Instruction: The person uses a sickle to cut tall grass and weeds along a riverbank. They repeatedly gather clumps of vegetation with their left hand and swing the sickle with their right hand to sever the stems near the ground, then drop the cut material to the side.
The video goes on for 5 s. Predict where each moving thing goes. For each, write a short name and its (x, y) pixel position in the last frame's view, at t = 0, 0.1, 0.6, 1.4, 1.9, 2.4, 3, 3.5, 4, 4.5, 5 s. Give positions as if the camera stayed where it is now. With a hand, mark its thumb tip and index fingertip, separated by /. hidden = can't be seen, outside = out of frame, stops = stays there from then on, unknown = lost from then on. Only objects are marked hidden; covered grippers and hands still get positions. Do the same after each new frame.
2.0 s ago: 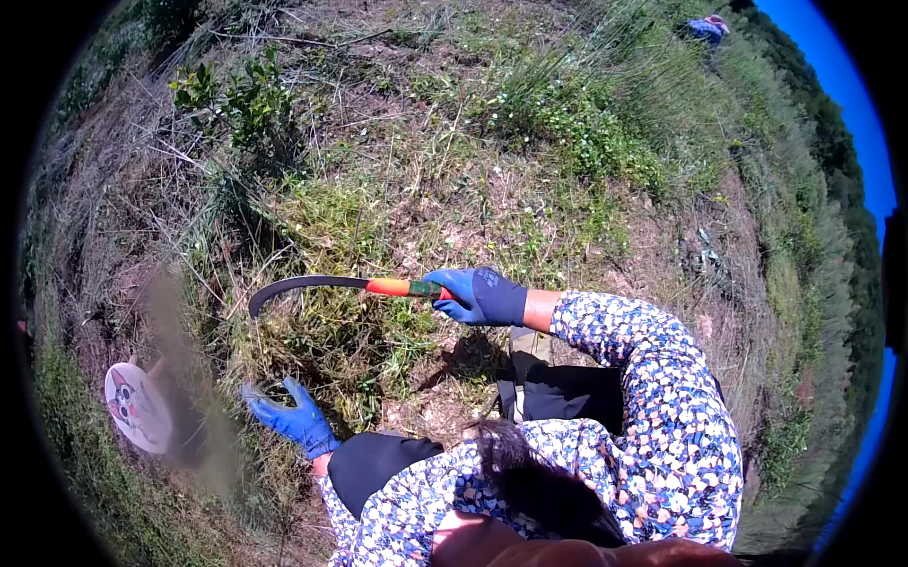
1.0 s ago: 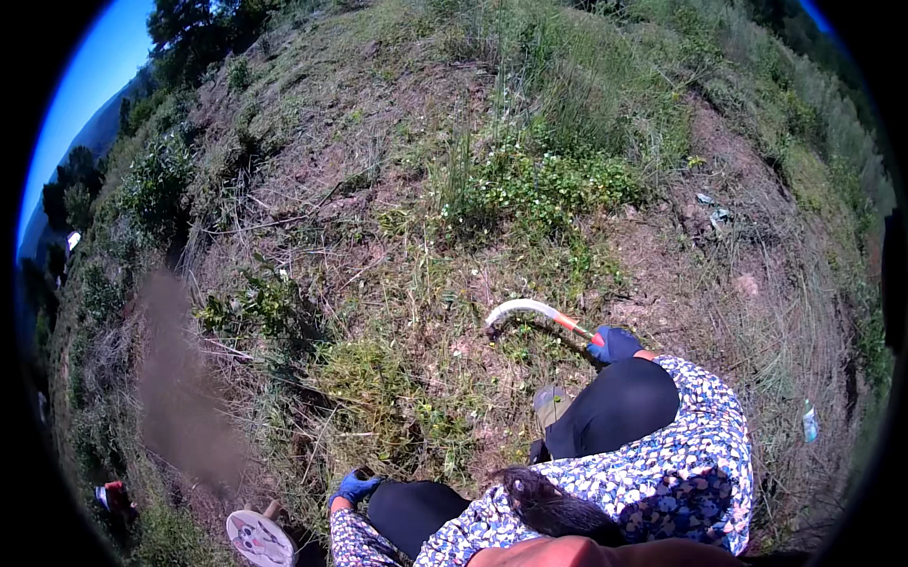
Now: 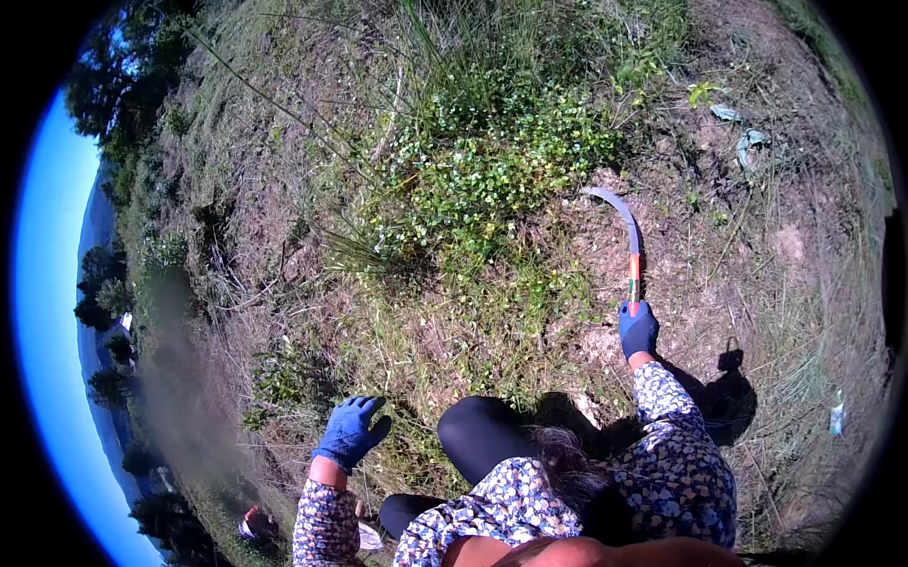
sickle with orange handle: (634, 255) (626, 257) (627, 262) (621, 291) (709, 240) (633, 177) (600, 173) (611, 185) (719, 272) (610, 159) (661, 206)
bunch of leafy weeds and grass: (629, 78) (629, 78) (629, 78) (629, 78) (629, 78) (629, 78) (579, 89) (561, 114) (535, 171) (564, 161) (529, 196)
left hand: (389, 422)/(383, 400) (372, 396)/(363, 373) (484, 284)/(494, 256) (511, 177)/(514, 155) (515, 181)/(519, 155) (525, 182)/(520, 162) (589, 142)/(588, 133) (563, 152)/(561, 148) (549, 196)/(542, 201) (590, 187)/(590, 182) (557, 234)/(550, 239)
right hand: (626, 306)/(633, 311) (620, 308)/(627, 311) (620, 311)/(629, 314) (617, 332)/(626, 330) (716, 294)/(724, 291) (643, 211)/(647, 232) (610, 195)/(608, 219) (632, 206)/(622, 220) (712, 290)/(710, 302) (622, 190)/(627, 200) (675, 239)/(676, 241)

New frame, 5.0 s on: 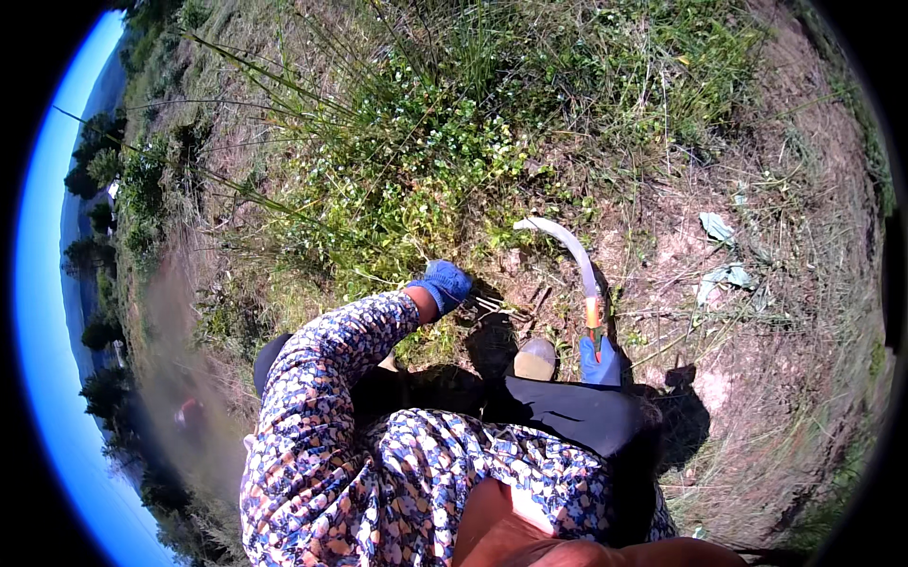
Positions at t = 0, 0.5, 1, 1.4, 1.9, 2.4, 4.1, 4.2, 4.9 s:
sickle with orange handle: (593, 298) (546, 208) (578, 267) (536, 291) (527, 208) (549, 301) (504, 246) (502, 231) (493, 275)
bunch of leafy weeds and grass: (414, 275) (436, 184) (374, 229) (305, 295) (345, 254) (331, 322) (337, 320) (332, 330) (340, 316)
left hand: (462, 287)/(456, 288) (487, 173)/(508, 149) (427, 220)/(424, 221) (364, 292)/(356, 295) (414, 230)/(423, 206) (407, 320)/(410, 319) (409, 314)/(412, 311) (407, 325)/(411, 322) (405, 298)/(407, 296)
right hand: (585, 341)/(588, 340) (551, 258)/(562, 265) (574, 309)/(573, 318) (540, 321)/(547, 328) (548, 258)/(568, 269) (558, 334)/(574, 337) (521, 284)/(536, 286) (522, 273)/(536, 276) (512, 305)/(532, 304)

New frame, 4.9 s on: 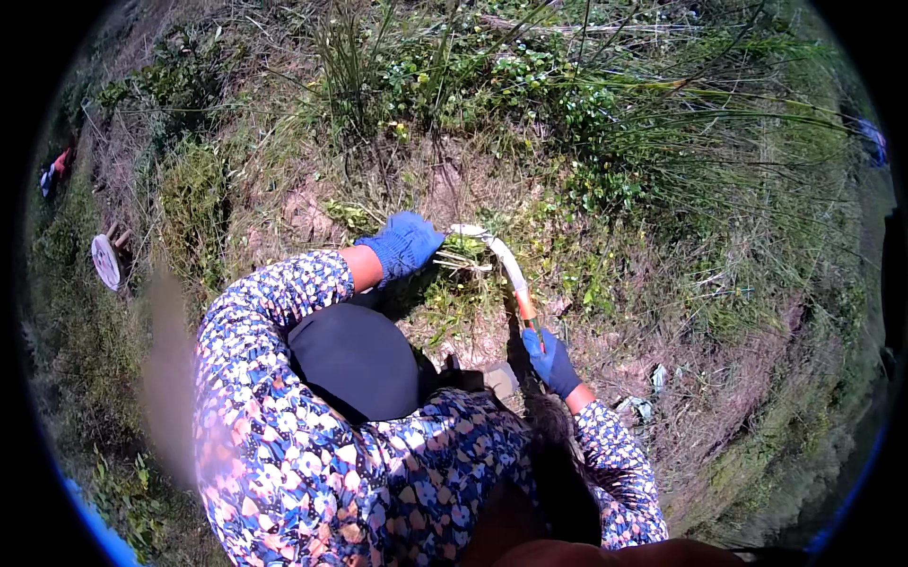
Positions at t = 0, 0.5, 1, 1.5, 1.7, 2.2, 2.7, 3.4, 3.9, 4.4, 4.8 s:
sickle with orange handle: (521, 291) (544, 259) (537, 355) (488, 147) (475, 154) (460, 228) (429, 160) (394, 98) (410, 270) (540, 257) (609, 352)
bunch of leafy weeds and grass: (380, 234) (422, 223) (351, 253) (332, 139) (379, 133) (312, 190) (309, 112) (306, 115) (218, 192) (235, 167) (235, 167)
left hand: (425, 243)/(425, 239) (478, 242)/(510, 225) (404, 273)/(408, 267) (391, 145)/(399, 133) (437, 144)/(455, 129) (358, 200)/(358, 198) (362, 109)/(364, 105) (351, 136)/(367, 118) (258, 179)/(257, 179) (286, 142)/(279, 112) (371, 206)/(364, 171)
right hand: (527, 332)/(531, 336) (545, 303)/(543, 315) (542, 386)/(549, 385) (485, 192)/(483, 209) (465, 191)/(464, 211) (458, 276)/(463, 281) (436, 210)/(445, 221) (399, 137)/(411, 140) (430, 315)/(439, 316) (553, 320)/(564, 306) (606, 402)/(615, 398)

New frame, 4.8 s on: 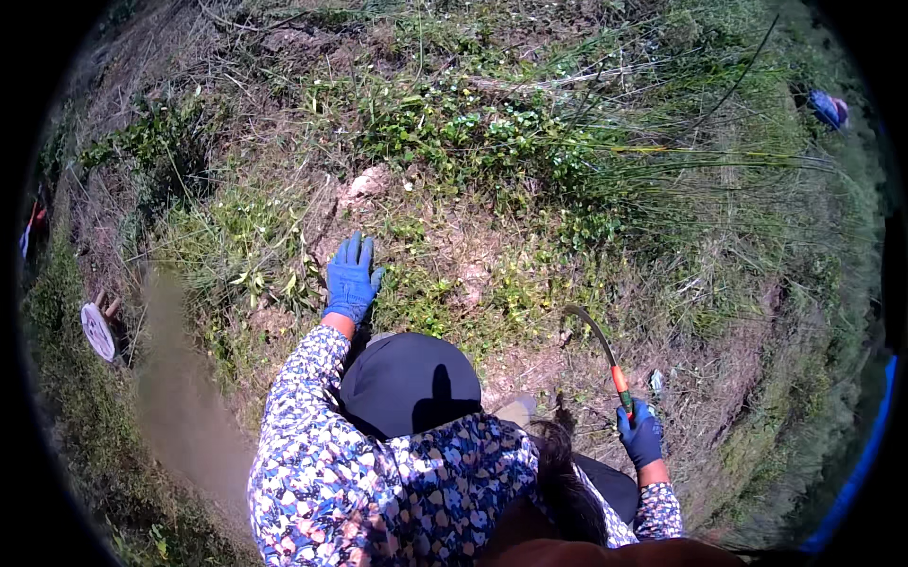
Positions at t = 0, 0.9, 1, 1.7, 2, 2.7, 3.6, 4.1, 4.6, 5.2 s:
sickle with orange handle: (614, 367) (635, 298) (640, 297) (620, 249) (621, 245) (643, 287) (607, 223) (660, 281) (592, 237) (593, 290)
bunch of tall grass stalks: (667, 220) (667, 220) (667, 220) (667, 220) (666, 183) (597, 180) (577, 155) (585, 177) (620, 140) (550, 75)
left hand: (377, 271)/(366, 238) (371, 211)/(366, 191) (394, 178)/(391, 155) (605, 228)/(606, 193) (628, 202)/(625, 184) (551, 198)/(543, 207) (613, 170)/(594, 155) (559, 232)/(542, 235) (586, 197)/(567, 162) (532, 133)/(520, 133)
right hand: (620, 411)/(628, 406) (624, 335)/(621, 342) (624, 332)/(617, 341) (602, 275)/(591, 281) (606, 269)/(600, 280) (629, 314)/(620, 319) (605, 264)/(595, 272) (636, 310)/(627, 316) (588, 275)/(579, 286) (593, 331)/(589, 337)

